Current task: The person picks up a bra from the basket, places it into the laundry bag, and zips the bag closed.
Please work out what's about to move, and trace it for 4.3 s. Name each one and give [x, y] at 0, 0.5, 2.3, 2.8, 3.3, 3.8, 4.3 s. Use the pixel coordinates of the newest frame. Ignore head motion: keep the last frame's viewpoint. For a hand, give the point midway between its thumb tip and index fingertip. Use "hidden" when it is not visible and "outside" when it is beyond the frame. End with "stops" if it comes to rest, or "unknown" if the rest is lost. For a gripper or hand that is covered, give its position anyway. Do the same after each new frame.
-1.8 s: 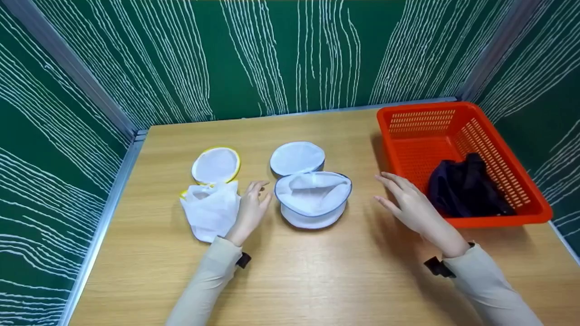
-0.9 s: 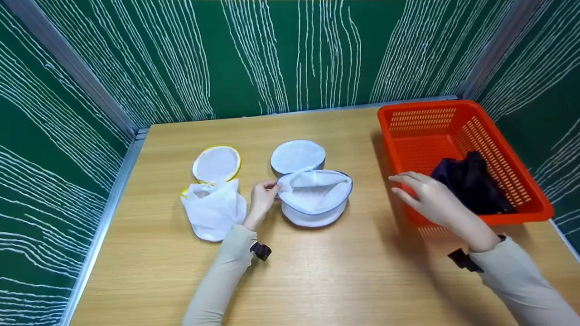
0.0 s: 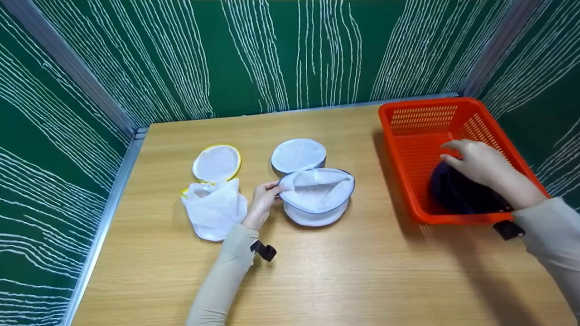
black bra: [474, 191] [474, 191] hidden [447, 156] [419, 131] [398, 123] [368, 133]
right hand: [452, 148] [472, 156] unknown

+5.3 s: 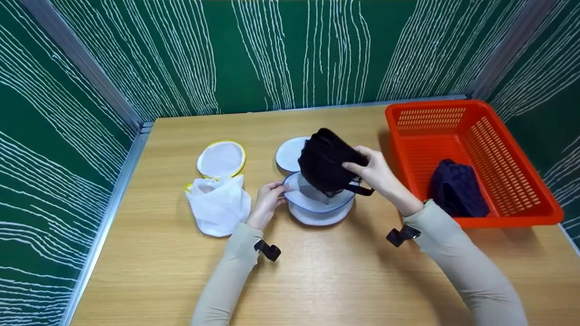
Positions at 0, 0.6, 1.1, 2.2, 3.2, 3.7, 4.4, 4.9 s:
black bra: [326, 163] [323, 176] [319, 184] [314, 184] [313, 184] [312, 187] stops
right hand: [356, 159] [351, 170] [347, 177] [333, 185] [336, 192] [331, 197] [326, 206] [327, 207]

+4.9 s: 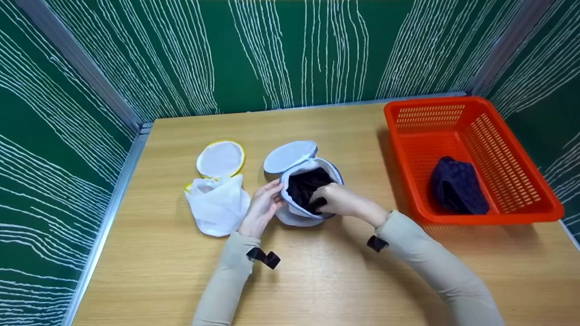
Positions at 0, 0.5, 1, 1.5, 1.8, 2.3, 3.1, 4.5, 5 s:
left hand: [296, 180] [295, 180] [294, 180] [291, 178] [288, 177] stops
right hand: [326, 206] [340, 180] [356, 177] [354, 178] [359, 175] [367, 176] [365, 173] [340, 154] [338, 156]

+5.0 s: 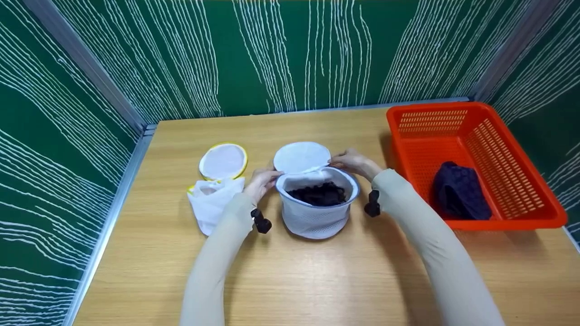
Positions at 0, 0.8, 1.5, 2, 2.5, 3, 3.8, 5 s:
white mesh laundry bag with blue-gray zipper: [316, 204] [316, 205] [315, 206] [316, 205] [316, 203] [317, 201] [318, 201] [317, 217]
left hand: [295, 170] [289, 150] [293, 156] [293, 166] [294, 174] [296, 180] [293, 179] [308, 185]
right hand: [340, 160] [346, 146] [352, 151] [356, 160] [355, 164] [355, 168] [352, 170] [348, 192]

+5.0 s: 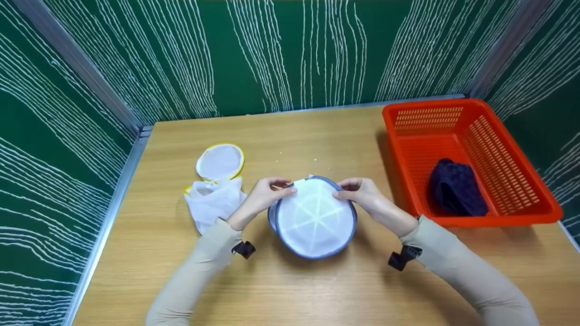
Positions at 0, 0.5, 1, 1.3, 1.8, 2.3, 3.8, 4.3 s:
white mesh laundry bag with blue-gray zipper: [314, 216] [314, 224] [315, 227] [315, 229] [316, 229] [317, 230] [307, 226] [303, 224]
left hand: [305, 184] [310, 196] [313, 199] [315, 201] [318, 202] [319, 202] [295, 199] [297, 193]
right hand: [344, 190] [346, 199] [349, 202] [347, 189] [330, 187] [329, 188] [360, 195] [354, 196]

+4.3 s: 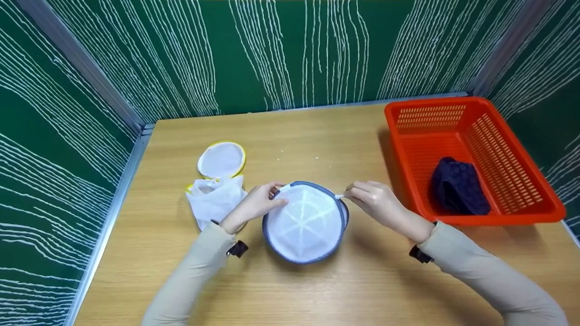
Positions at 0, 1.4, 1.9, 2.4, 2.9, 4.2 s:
white mesh laundry bag with blue-gray zipper: [304, 223] [307, 227] [313, 223] [314, 221] [314, 222] [317, 229]
left hand: [299, 191] [324, 188] [308, 182] [296, 190] [303, 191] [340, 191]

